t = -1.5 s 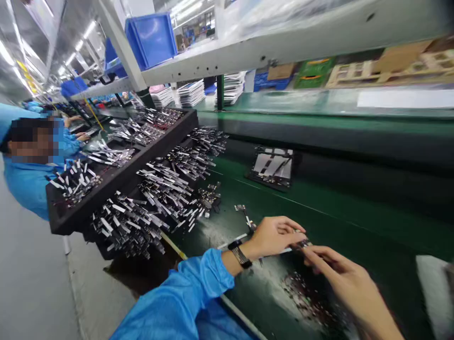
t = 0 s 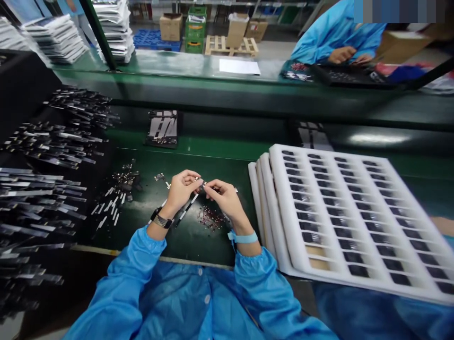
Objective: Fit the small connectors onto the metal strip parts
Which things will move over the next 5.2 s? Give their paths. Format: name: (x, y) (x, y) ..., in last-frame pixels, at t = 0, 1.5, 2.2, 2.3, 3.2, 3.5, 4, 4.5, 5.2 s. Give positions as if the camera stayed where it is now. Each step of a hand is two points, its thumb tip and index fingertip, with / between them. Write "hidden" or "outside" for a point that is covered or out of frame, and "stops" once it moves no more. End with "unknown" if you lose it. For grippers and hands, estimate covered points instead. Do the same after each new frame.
small black module with connector: (201, 188) (200, 191) (192, 180) (183, 156) (413, 85) (272, 130) stops
left hand: (205, 181)/(199, 178) (206, 186)/(199, 183) (189, 168)/(184, 166) (179, 149)/(179, 147) (296, 128)/(298, 130) (279, 141)/(282, 143) (236, 125)/(234, 128) (152, 192)/(151, 192) (158, 180)/(157, 178)
right hand: (203, 187)/(204, 191) (202, 192)/(204, 194) (202, 189)/(197, 187) (203, 184)/(201, 186) (224, 170)/(220, 176) (221, 172)/(217, 177) (232, 180)/(234, 177) (217, 191)/(224, 190) (227, 177)/(229, 182)

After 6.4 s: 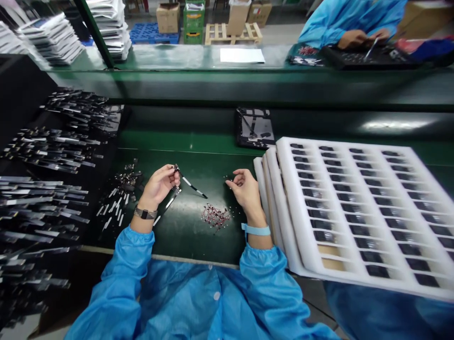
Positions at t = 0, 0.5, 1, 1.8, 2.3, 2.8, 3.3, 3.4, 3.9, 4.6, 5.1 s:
black-and-silver flex strip: (191, 185) (190, 182) (180, 191) (193, 204) (193, 210) (194, 213) (192, 217) (191, 218) (191, 219) hidden hidden
black-and-silver flex strip: (166, 207) (166, 207) (166, 207) (166, 207) (166, 207) (166, 207) (166, 207) (166, 207) (166, 207) (166, 207) (173, 216)
left hand: (176, 171)/(174, 171) (174, 169)/(173, 168) (174, 169)/(172, 168) (193, 178)/(192, 176) (199, 187)/(197, 183) (202, 189)/(200, 187) (202, 193)/(200, 190) (202, 194)/(200, 191) (204, 197)/(202, 193) (142, 174)/(143, 169) (176, 191)/(175, 189)
right hand: (227, 180)/(234, 174) (231, 176)/(228, 172) (232, 174)/(227, 171) (209, 182)/(206, 181) (208, 187)/(207, 188) (204, 191)/(203, 192) (201, 193)/(201, 196) (201, 194)/(201, 197) (199, 198)/(201, 199) (227, 188)/(232, 186) (225, 184)/(229, 184)

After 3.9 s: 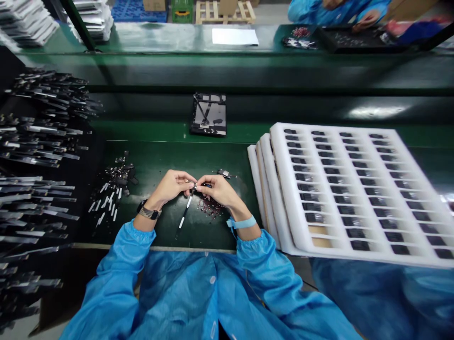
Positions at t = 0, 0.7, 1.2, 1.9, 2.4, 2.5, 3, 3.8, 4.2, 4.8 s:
black-and-silver flex strip: (160, 198) (160, 198) (168, 208) (175, 208) (180, 221) (180, 221) (182, 218) (181, 208) (181, 208) (179, 211)
left hand: (198, 187)/(197, 184) (133, 167)/(133, 162) (170, 183)/(169, 181) (175, 188)/(173, 183) (186, 198)/(187, 194) (185, 197)/(187, 193) (187, 194)/(189, 189) (191, 186)/(190, 182) (192, 186)/(190, 182) (193, 186)/(195, 189)
right hand: (193, 189)/(195, 189) (221, 177)/(226, 175) (219, 173)/(223, 173) (210, 175)/(214, 174) (198, 190)/(201, 187) (197, 192)/(199, 189) (194, 191)/(198, 189) (191, 190)/(194, 192) (193, 186)/(195, 191) (192, 186)/(196, 192)

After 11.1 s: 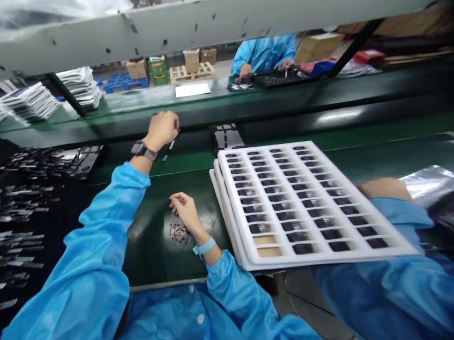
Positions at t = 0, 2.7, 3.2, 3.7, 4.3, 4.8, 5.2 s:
right hand: (172, 199)/(171, 199) (183, 196)/(184, 196) (184, 194)/(184, 196) (183, 195)/(183, 196) (188, 207)/(189, 204) (182, 207)/(184, 207) (121, 226)/(133, 218)

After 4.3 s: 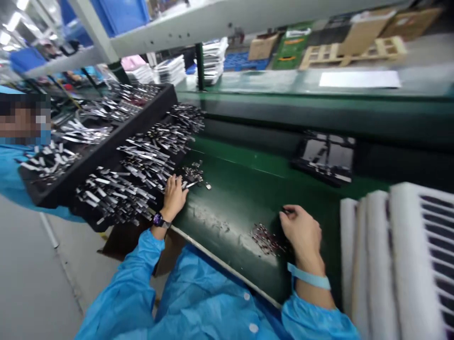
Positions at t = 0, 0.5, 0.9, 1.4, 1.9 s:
black tray of flex strips: (99, 137) (99, 137) (99, 143) (84, 130) (58, 110)
left hand: (187, 188)/(184, 180) (84, 218)/(78, 212) (67, 202)/(54, 194) (16, 175)/outside outside
right hand: (280, 213)/(281, 210) (280, 208)/(281, 210) (246, 191)/(248, 190) (126, 165)/(131, 164) (105, 153)/(112, 144)

